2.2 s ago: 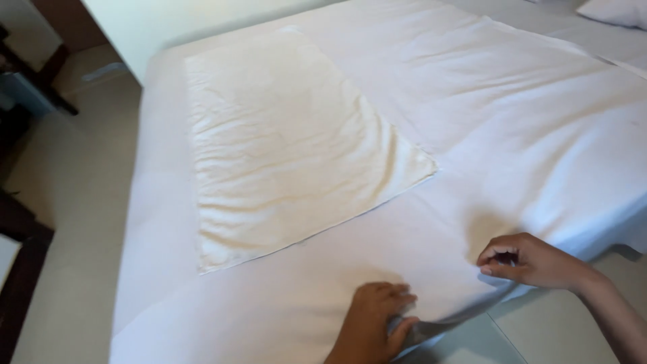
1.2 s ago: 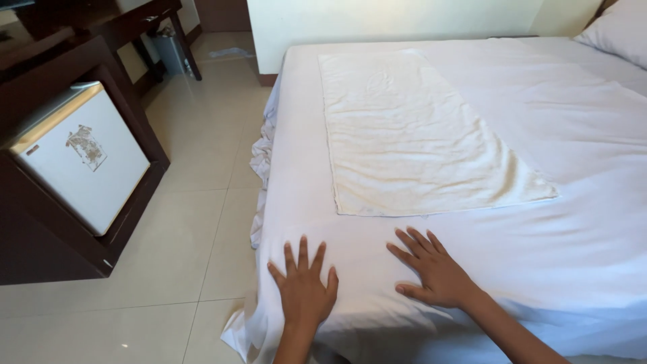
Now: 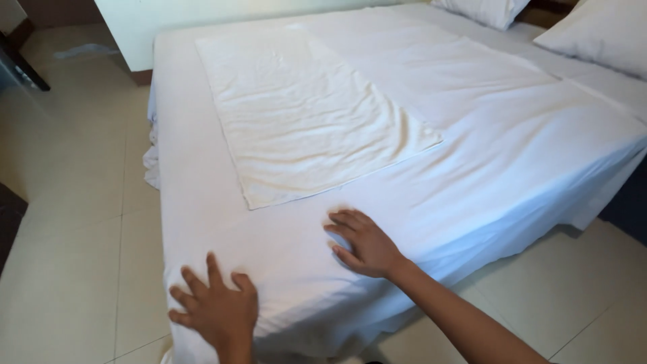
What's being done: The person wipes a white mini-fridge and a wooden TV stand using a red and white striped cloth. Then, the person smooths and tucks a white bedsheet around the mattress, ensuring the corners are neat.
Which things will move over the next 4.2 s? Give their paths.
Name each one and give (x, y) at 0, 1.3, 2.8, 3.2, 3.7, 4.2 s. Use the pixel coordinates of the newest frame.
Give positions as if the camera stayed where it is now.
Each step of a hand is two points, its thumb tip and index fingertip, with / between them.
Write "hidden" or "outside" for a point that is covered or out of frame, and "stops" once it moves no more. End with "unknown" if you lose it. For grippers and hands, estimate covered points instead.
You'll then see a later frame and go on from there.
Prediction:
white bedsheet: (409, 96) (432, 89) (396, 71) (394, 72) (404, 84) (437, 75)
left hand: (234, 272)/(207, 255) (509, 148)/(492, 127) (461, 111)/(451, 100) (457, 110)/(447, 99) (463, 114)/(456, 108) (513, 133)/(495, 121)
right hand: (336, 247)/(330, 225) (544, 136)/(551, 120) (467, 114)/(465, 100) (464, 110)/(464, 95) (461, 116)/(462, 106) (480, 96)/(472, 93)

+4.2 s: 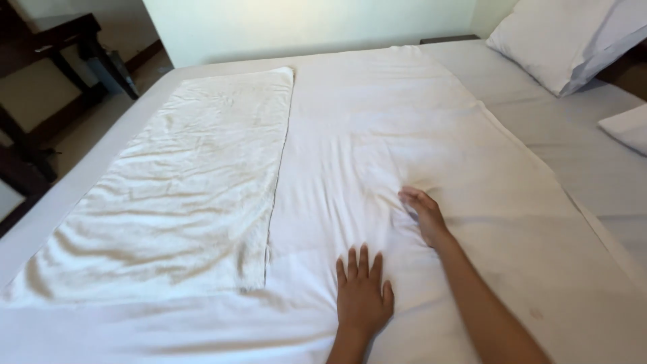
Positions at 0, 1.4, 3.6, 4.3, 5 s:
white bedsheet: (323, 172) (353, 171) (329, 174) (314, 155) (312, 154)
left hand: (386, 283)/(376, 255) (394, 298)/(393, 273) outside/(556, 327) (286, 290)/(266, 268) (277, 290)/(258, 272)
right hand: (407, 202)/(404, 194) (458, 260)/(453, 250) (619, 302)/(614, 289) (327, 260)/(319, 238) (324, 286)/(311, 247)

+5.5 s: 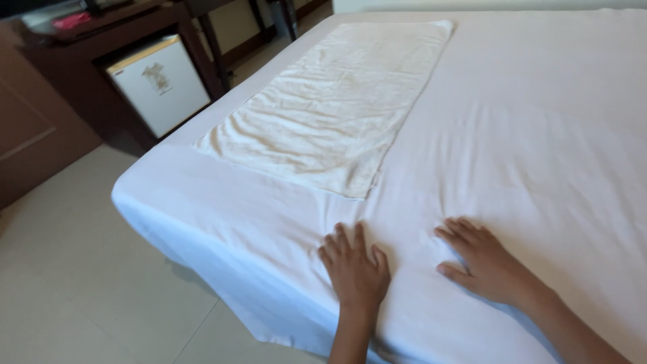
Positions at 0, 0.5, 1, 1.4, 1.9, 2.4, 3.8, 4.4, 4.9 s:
white bedsheet: (455, 121) (463, 137) (464, 145) (461, 139) (433, 218) (403, 217) (395, 234) (396, 226) (397, 226)
left hand: (374, 249)/(355, 224) (293, 235)/(264, 217) (265, 225)/(224, 239) (263, 226)/(243, 259) (244, 241)/(260, 253) (255, 249)/(272, 253) (270, 245)/(293, 258) (257, 256)/(268, 269) (238, 248)/(258, 256)
right hand: (441, 269)/(436, 231) (329, 296)/(316, 258) (305, 298)/(281, 249) (315, 275)/(291, 248) (311, 285)/(303, 238) (312, 279)/(314, 242) (341, 290)/(343, 282) (338, 300)/(336, 295) (277, 282)/(281, 280)

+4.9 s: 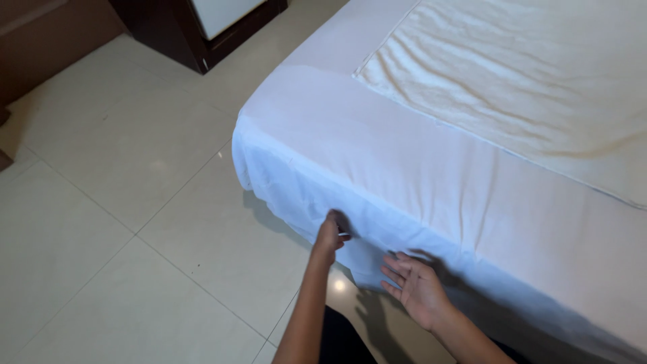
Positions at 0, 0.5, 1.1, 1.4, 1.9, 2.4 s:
white bedsheet: (480, 197) outside stops
left hand: (331, 208)/(345, 217) (381, 145)/(358, 133) (581, 125)/(535, 101) (641, 144)/(602, 122) unknown
right hand: (404, 262)/(398, 256) (449, 163)/(444, 129) outside outside unknown

